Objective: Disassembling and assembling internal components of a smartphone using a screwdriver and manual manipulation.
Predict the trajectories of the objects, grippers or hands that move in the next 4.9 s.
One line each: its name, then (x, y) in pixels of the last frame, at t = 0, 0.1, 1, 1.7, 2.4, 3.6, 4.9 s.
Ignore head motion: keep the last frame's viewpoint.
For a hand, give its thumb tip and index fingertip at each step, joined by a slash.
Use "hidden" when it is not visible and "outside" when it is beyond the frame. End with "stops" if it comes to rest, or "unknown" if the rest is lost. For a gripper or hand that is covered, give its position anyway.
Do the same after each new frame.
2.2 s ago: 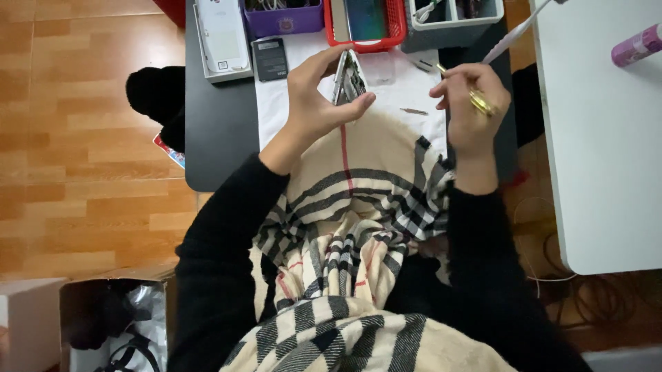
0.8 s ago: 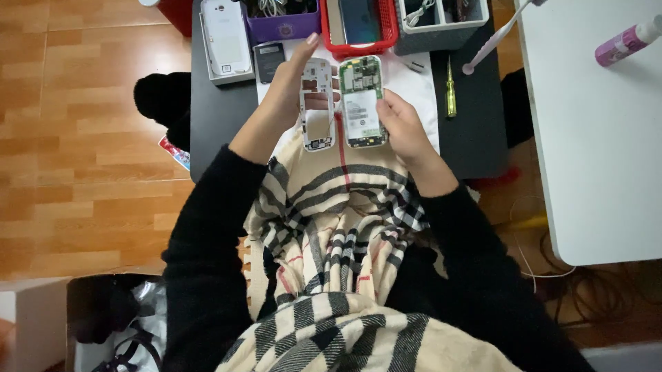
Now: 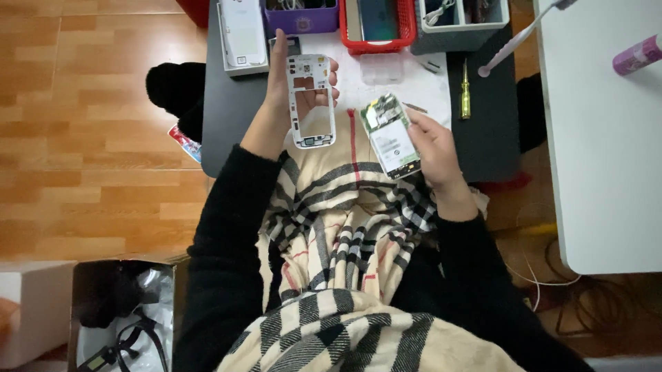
white phone midframe: (311, 101) (313, 100) (325, 115) (325, 113) (299, 68) (247, 33) (247, 33)
left hand: (280, 35)/(336, 69) (281, 34)/(336, 70) (289, 51)/(324, 90) (288, 43)/(307, 89) (266, 37)/(274, 17) (192, 12)/(191, 9) (348, 107)/(344, 105)
right hand: (409, 127)/(397, 107) (403, 132)/(396, 118) (310, 104)/(308, 91) (315, 99)/(320, 102) (372, 103)/(371, 103) (375, 100)/(376, 102) (375, 86)/(372, 89)

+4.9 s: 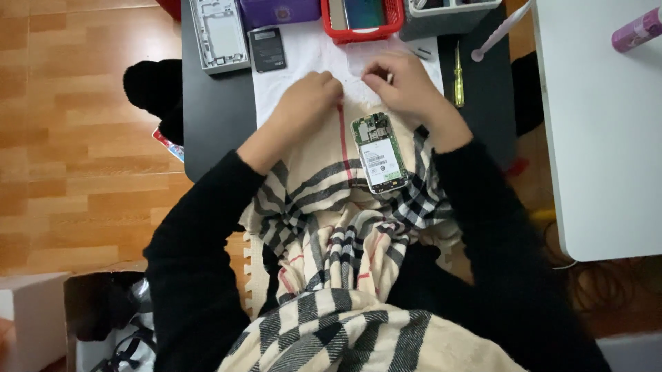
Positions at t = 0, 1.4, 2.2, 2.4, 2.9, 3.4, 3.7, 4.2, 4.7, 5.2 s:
phone body with green circuit board: (379, 152) (378, 140) (353, 113) stops
thin antenna cable: hidden hidden (368, 137) (368, 138) (373, 133) (354, 123) (353, 123) (346, 128) (339, 124) (339, 124)
left hand: (337, 101)/(333, 100) (363, 163)/(351, 158) (349, 149)/(360, 141) (351, 137)/(353, 139) (356, 130)/(357, 128) (333, 130)/(333, 124) (333, 131)/(334, 125) stops
right hand: (364, 78)/(361, 82) (375, 179)/(396, 108) (384, 144)/(383, 138) (379, 146)/(380, 143) (383, 123)/(387, 126) (375, 114)/(373, 119) (367, 114)/(367, 121) (363, 113)/(362, 122) (354, 107)/(350, 116) (358, 108)/(353, 118)

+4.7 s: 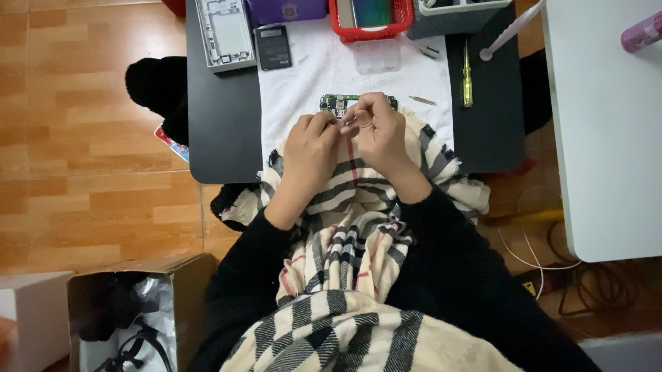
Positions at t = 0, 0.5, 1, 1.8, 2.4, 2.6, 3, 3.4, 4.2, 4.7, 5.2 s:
white phone box: (228, 32) (228, 32) (228, 32) (228, 32) (228, 32) (228, 32) (228, 32) (230, 33) (228, 34) (226, 41) (232, 45)
thin antenna cable: (344, 123) (345, 122) (348, 120) (298, 54) (306, 39) stops
left hand: (339, 130)/(339, 129) (340, 130)/(341, 128) (336, 128)/(340, 117) (289, 44)/(289, 43) (226, 47)/(218, 50) (227, 55)/(230, 58) (231, 40)/(229, 44) (241, 44)/(233, 39) (252, 72)/(244, 83) (234, 87)/(244, 88) (236, 93)/(246, 90)
right hand: (361, 105)/(357, 114) (364, 107)/(360, 117) (377, 104)/(368, 112) (373, 104)/(371, 83) (375, 107)/(365, 93) (376, 107)/(364, 95) (371, 107)/(360, 99) (370, 109)/(360, 100) (368, 110)/(357, 104) (362, 115)/(354, 109) (361, 117)/(352, 114)

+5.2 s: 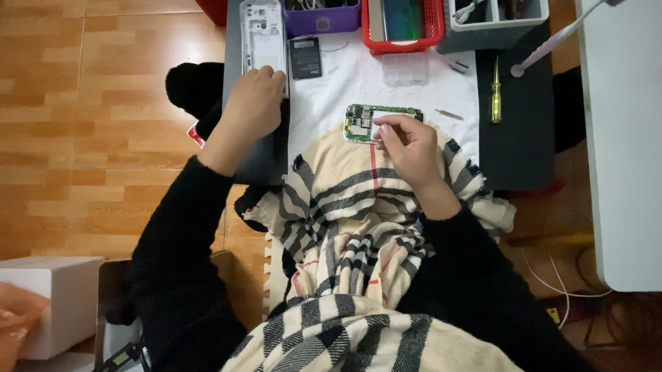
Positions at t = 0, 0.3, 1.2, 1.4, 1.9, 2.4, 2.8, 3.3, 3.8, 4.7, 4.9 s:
small metal pry blade: (449, 114) (446, 106) (436, 82) (432, 71) (413, 92) (413, 93) (412, 94) (413, 89) hidden hidden hidden
left hand: (265, 98)/(274, 96) (278, 96)/(277, 94) (389, 156)/(392, 102) (389, 152)/(392, 111) (394, 143)/(392, 100) stops
right hand: (384, 126)/(374, 123) (429, 116)/(422, 109) (443, 80)/(445, 82) (428, 70)/(422, 72) (403, 84)/(409, 89) (403, 86)/(411, 87) (402, 87)/(410, 88) (404, 91)/(403, 83) (407, 90)/(397, 80) stops

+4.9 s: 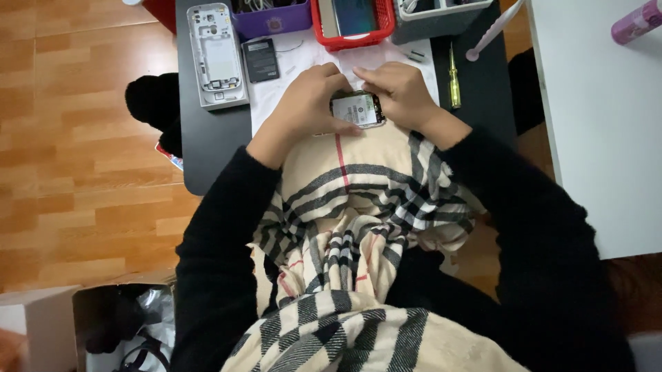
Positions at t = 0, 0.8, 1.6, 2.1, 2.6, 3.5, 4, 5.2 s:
left hand: (360, 135)/(351, 94) (361, 138)/(350, 93) (351, 78)/(340, 78) (338, 79)/(342, 80) (335, 72)/(339, 77) (342, 70)/(356, 59) (336, 71)/(353, 52) (347, 67)/(353, 64)
right hand: (364, 83)/(353, 68) (368, 79)/(363, 52) (366, 78)/(372, 75) (364, 82)/(374, 75) (373, 80)/(369, 79) (369, 82)/(362, 76) (375, 69)/(373, 58) (375, 69)/(372, 63)

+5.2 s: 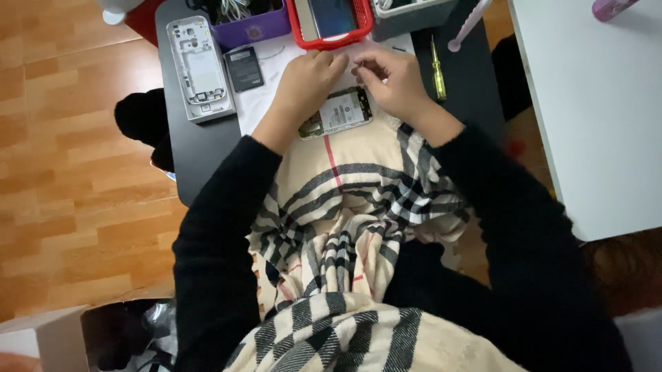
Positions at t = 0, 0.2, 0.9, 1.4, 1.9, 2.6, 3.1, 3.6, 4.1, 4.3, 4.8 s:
left hand: (330, 68)/(336, 66) (332, 73)/(344, 53) (332, 66)/(335, 56) (334, 71)/(338, 58) (344, 136)/(335, 93) (341, 137)/(338, 93) (343, 139)/(336, 96) stops
right hand: (356, 69)/(353, 64) (356, 70)/(352, 65) (356, 75)/(351, 73) (356, 75)/(350, 73) (351, 78)/(349, 72) (343, 87)/(343, 72) (356, 79)/(344, 73) (362, 84)/(346, 88) (353, 82)/(343, 77) (351, 83)/(347, 78) (350, 82)/(343, 71)

